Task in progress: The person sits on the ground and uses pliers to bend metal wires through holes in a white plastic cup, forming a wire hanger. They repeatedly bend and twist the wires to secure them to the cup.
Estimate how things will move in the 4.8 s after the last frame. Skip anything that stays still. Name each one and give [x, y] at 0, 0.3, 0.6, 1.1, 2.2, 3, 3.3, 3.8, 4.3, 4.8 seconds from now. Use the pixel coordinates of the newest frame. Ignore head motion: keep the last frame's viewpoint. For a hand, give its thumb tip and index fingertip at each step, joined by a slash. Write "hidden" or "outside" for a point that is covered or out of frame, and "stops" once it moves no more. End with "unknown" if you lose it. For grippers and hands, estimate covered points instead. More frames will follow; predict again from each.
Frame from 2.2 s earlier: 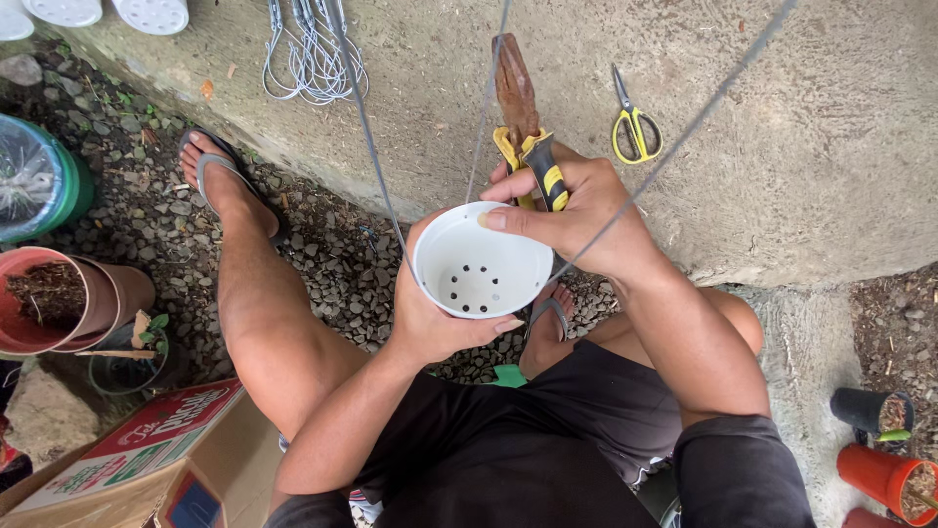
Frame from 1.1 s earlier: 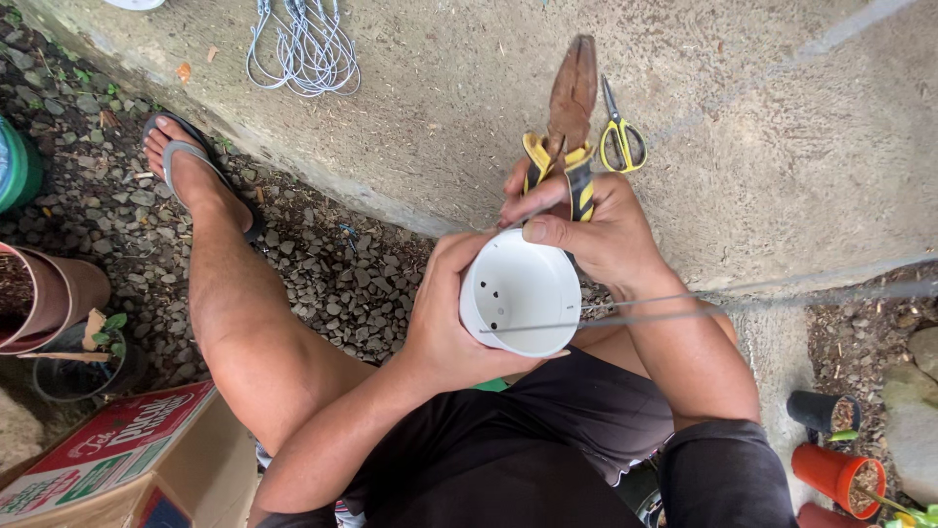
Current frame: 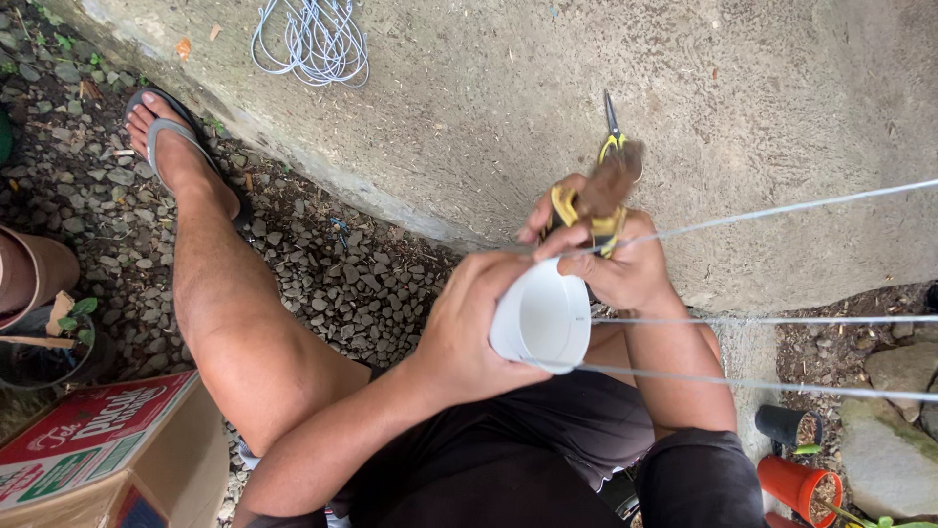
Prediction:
white plastic cup with hanger wires: [541, 315] [524, 283] [523, 277] [531, 292] [529, 302] [522, 293] [524, 294] [528, 298] [530, 298] [541, 312]
rusty pliers with yellow and black handles: [594, 210] [605, 192] [596, 217] [596, 230] [602, 232] [587, 221] [586, 224] [595, 230] [598, 234] [603, 236]
left hand: [563, 361]/[527, 262] [552, 342]/[506, 242] [548, 339]/[503, 236] [554, 362]/[510, 244] [552, 372]/[505, 260] [547, 356]/[503, 244] [549, 357]/[507, 248] [553, 361]/[509, 258] [552, 357]/[507, 263] [562, 383]/[519, 264]
right hand: [554, 265]/[545, 256] [593, 235]/[587, 219] [649, 263]/[615, 229] [647, 253]/[632, 211] [652, 243]/[645, 207] [646, 236]/[620, 189] [634, 229]/[622, 193] [612, 239]/[638, 206] [618, 245]/[637, 222] [652, 274]/[622, 232]

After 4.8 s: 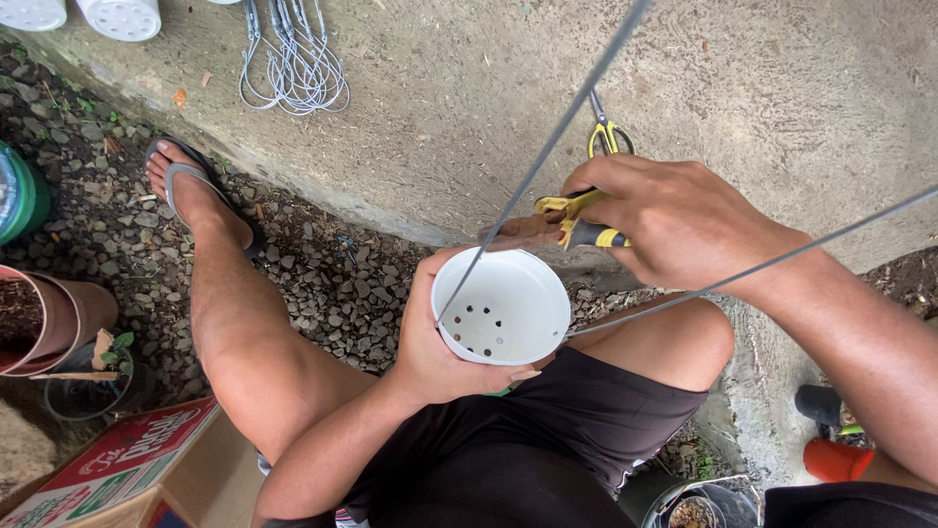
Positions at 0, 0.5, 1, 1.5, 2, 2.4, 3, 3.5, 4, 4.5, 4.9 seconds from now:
rusty pliers with yellow and black handles: [561, 224] [562, 227] [574, 218] [560, 241] [562, 245] [572, 254] [575, 247] [583, 235] [568, 237] [564, 246] [569, 249]
right hand: [615, 257]/[579, 219] [616, 236]/[604, 200] [605, 210]/[605, 191] [604, 235]/[591, 200] [601, 220]/[600, 216] [619, 262]/[619, 236] [600, 263]/[616, 243] [640, 233]/[606, 216] [624, 242]/[595, 218] [616, 260]/[593, 223] [611, 261]/[593, 229]

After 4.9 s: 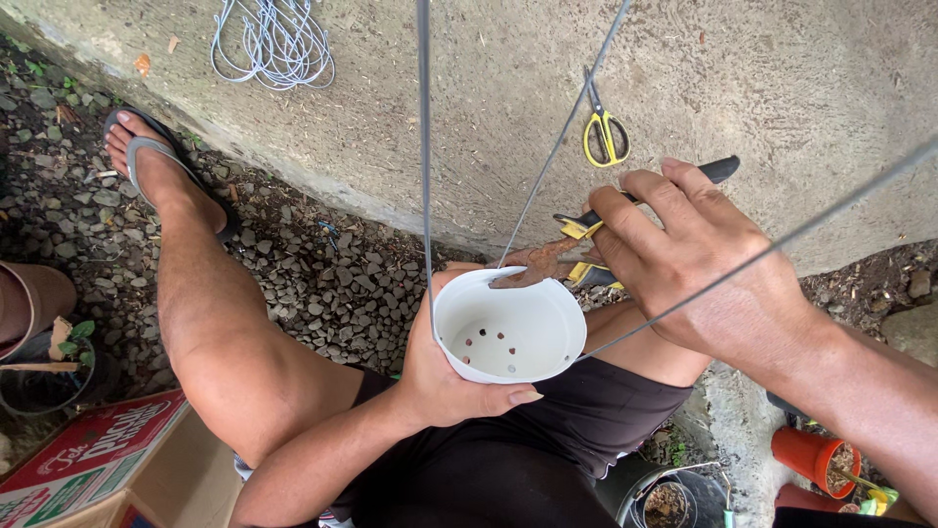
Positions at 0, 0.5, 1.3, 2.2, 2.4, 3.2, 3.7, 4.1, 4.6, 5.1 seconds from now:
rusty pliers with yellow and black handles: [577, 251] [577, 241] [586, 265] [596, 260] [596, 257] [594, 244] [585, 257] stops
left hand: [529, 398]/[490, 277] [524, 400]/[487, 272] [540, 397]/[490, 269] [547, 390]/[520, 281] [546, 383]/[517, 280] [540, 389]/[506, 268] [544, 403]/[511, 276] [543, 407]/[511, 282] [545, 400]/[513, 282] [542, 398]/[510, 282]
right hand: [621, 265]/[603, 231] [627, 256]/[596, 222] [635, 271]/[621, 225] [625, 276]/[634, 256] [622, 268]/[622, 249] [653, 250]/[637, 218] [640, 285]/[617, 239] [631, 278]/[617, 238] [610, 275]/[617, 227] [640, 265]/[605, 218]

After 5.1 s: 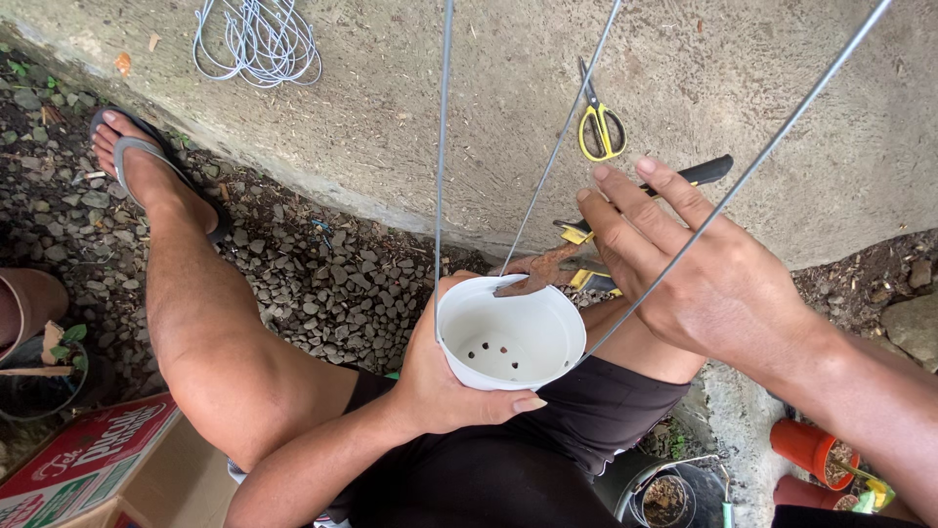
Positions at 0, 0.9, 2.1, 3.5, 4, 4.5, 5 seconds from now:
white plastic cup with hanger wires: [511, 333] [513, 336] [514, 325] [523, 354] [517, 358] [513, 357] [510, 380]
rusty pliers with yellow and black handles: [577, 257] [578, 269] [584, 290] [598, 311] [597, 322] [592, 323] [602, 337]
left hand: [531, 406]/[499, 286] [533, 399]/[509, 293] [549, 396]/[499, 278] [537, 405]/[513, 295] [538, 425]/[521, 308] [528, 428]/[517, 314] [514, 458]/[520, 332]
right hand: [631, 268]/[595, 219] [617, 283]/[604, 231] [594, 325]/[588, 300] [614, 348]/[591, 311] [611, 354]/[600, 344] [611, 358]/[650, 355] [613, 364]/[599, 361]

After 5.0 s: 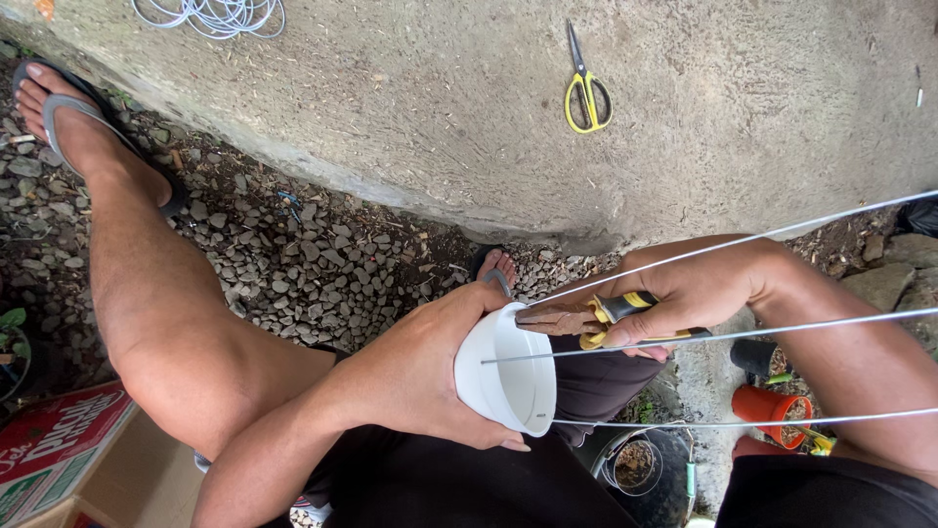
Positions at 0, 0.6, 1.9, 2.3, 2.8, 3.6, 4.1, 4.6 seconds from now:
white plastic cup with hanger wires: [506, 368] [505, 335] [510, 330] [515, 338] [517, 343] [507, 332] [513, 328] [512, 324]
rusty pliers with yellow and black handles: [596, 320] [600, 288] [588, 266] [597, 275] [597, 279] [618, 261] [598, 281] [595, 280]
left hand: [511, 449]/[516, 317] [509, 415]/[508, 289] [528, 407]/[510, 282] [532, 414]/[519, 291] [531, 421]/[522, 299] [526, 415]/[499, 276] [539, 405]/[498, 277] [541, 401]/[497, 273]
right hand: [609, 348]/[592, 343] [601, 332]/[581, 299] [623, 287]/[621, 248] [595, 305]/[641, 262] [613, 289]/[637, 268] [649, 273]/[643, 243] [625, 310]/[639, 268] [628, 310]/[626, 267]

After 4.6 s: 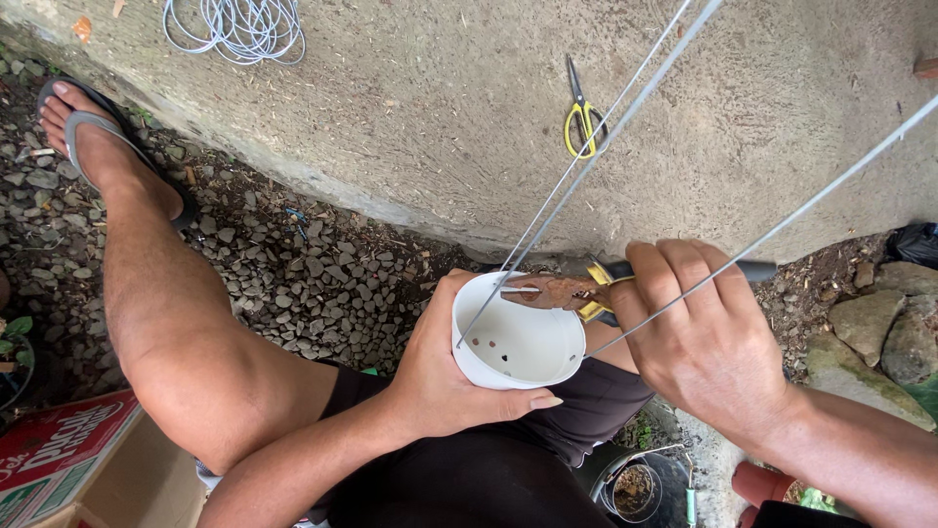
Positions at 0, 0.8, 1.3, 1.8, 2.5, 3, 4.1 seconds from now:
white plastic cup with hanger wires: [517, 331] [529, 355] [531, 375] [535, 389] [492, 351] stops
rusty pliers with yellow and black handles: [595, 292] [608, 302] [616, 307] [617, 297] [559, 286] [542, 290] [541, 286]
left hand: [545, 404]/[504, 283] [542, 438]/[521, 298] [536, 458]/[525, 314] [532, 474]/[538, 329] [506, 414]/[487, 309] [504, 407]/[482, 305] [504, 416]/[479, 314]
right hand: [627, 320]/[624, 280] [638, 324]/[655, 288] [682, 305]/[682, 282] [644, 293]/[651, 265] [583, 317]/[577, 278] [573, 307]/[567, 273] [552, 295]/[561, 261]

